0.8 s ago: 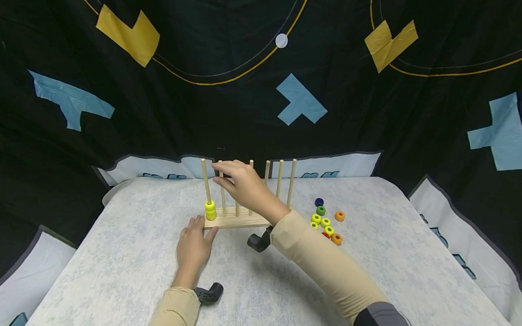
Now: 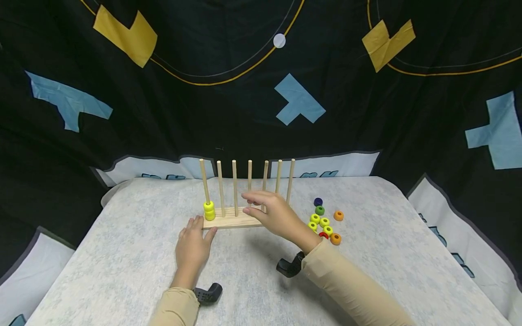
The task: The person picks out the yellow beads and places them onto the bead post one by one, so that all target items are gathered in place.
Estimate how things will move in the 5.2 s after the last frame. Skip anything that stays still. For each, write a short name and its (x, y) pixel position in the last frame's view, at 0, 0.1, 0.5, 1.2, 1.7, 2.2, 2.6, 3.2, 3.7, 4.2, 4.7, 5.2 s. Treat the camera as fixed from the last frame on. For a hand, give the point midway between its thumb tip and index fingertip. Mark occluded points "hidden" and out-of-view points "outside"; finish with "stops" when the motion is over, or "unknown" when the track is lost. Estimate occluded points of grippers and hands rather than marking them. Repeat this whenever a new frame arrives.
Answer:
yellow bead: (315, 218) (315, 218) (315, 218) (315, 218) (314, 218) (314, 217) (313, 215) (306, 210) (292, 211) (276, 212) (252, 206) (238, 185)
right hand: (237, 203) (243, 207) (269, 211) (305, 207) (306, 212) (306, 216) (305, 214) (296, 210) (282, 210) (266, 212) (243, 206) (230, 185)

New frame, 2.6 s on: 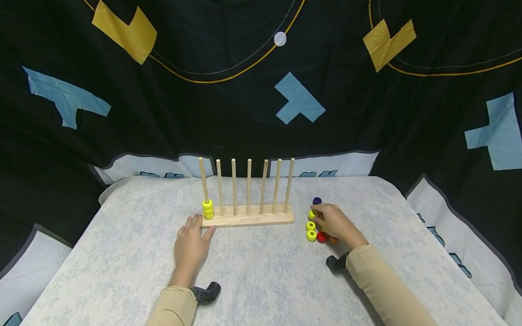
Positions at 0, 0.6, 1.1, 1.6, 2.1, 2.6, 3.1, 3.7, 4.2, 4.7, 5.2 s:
yellow bead: (312, 215) (306, 209) (291, 210) (276, 211) (252, 205) (238, 184) (234, 164) (226, 154) (212, 154) (204, 154) (201, 154)
right hand: (304, 213) (295, 209) (281, 210) (265, 211) (242, 205) (230, 184) (228, 163) (219, 154) (205, 153) (197, 154) (194, 155)

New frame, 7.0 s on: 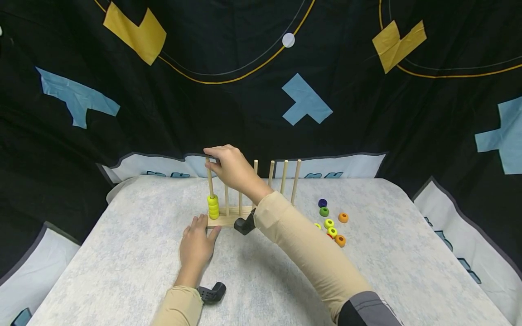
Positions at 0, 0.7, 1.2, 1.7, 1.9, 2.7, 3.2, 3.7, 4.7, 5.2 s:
yellow bead: (329, 224) (329, 224) (329, 224) (329, 224) (329, 224) (329, 224) (329, 224) (329, 223) (326, 215) (306, 213)
right hand: (199, 159) (209, 172) (222, 195) (244, 215) (255, 218) (307, 211) (319, 213) (315, 218) (313, 214) (293, 211)

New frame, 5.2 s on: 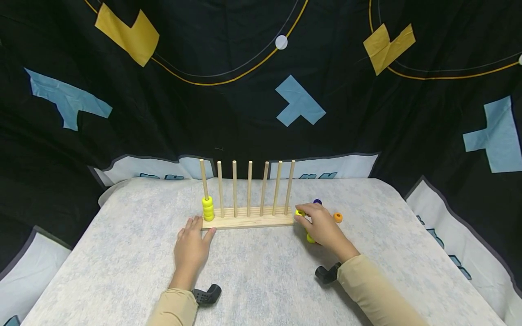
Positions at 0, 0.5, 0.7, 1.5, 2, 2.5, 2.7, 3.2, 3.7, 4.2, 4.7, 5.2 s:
yellow bead: (300, 213) (274, 213) (263, 212) (242, 191) (239, 171) (234, 158) (229, 156) (214, 153) (203, 154) (201, 156) (201, 159) (202, 162)
right hand: (288, 211) (262, 213) (252, 212) (230, 191) (228, 171) (224, 157) (219, 155) (203, 153) (193, 154) (191, 156) (192, 158) (192, 160)

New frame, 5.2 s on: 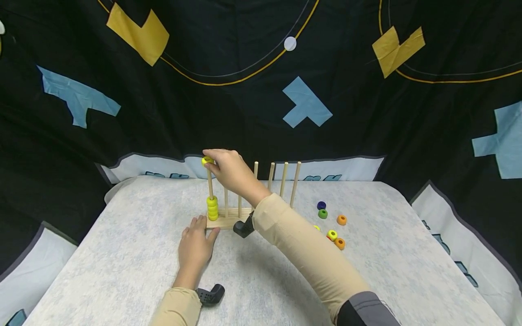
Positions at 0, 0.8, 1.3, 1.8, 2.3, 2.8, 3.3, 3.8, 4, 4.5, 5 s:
yellow bead: (208, 161) (211, 195) stops
right hand: (199, 160) (204, 165) (219, 192) (243, 209) (278, 210) (304, 213) (306, 226) (307, 225) (307, 224) (306, 224) (301, 218)

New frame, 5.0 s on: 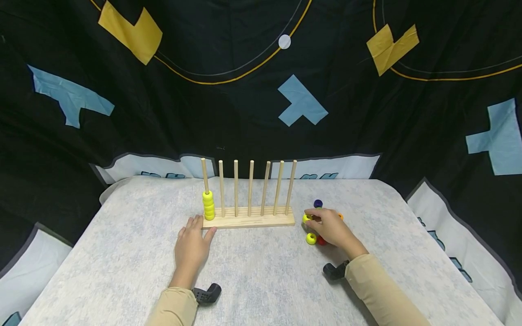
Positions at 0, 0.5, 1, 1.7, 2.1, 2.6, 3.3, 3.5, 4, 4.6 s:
yellow bead: (308, 218) (294, 209) (266, 201) (239, 178) (240, 163) (238, 154) (217, 154) (212, 154) (203, 155) (206, 189)
right hand: (298, 217) (284, 209) (258, 201) (232, 179) (232, 164) (229, 154) (209, 153) (204, 154) (195, 155) (195, 156)

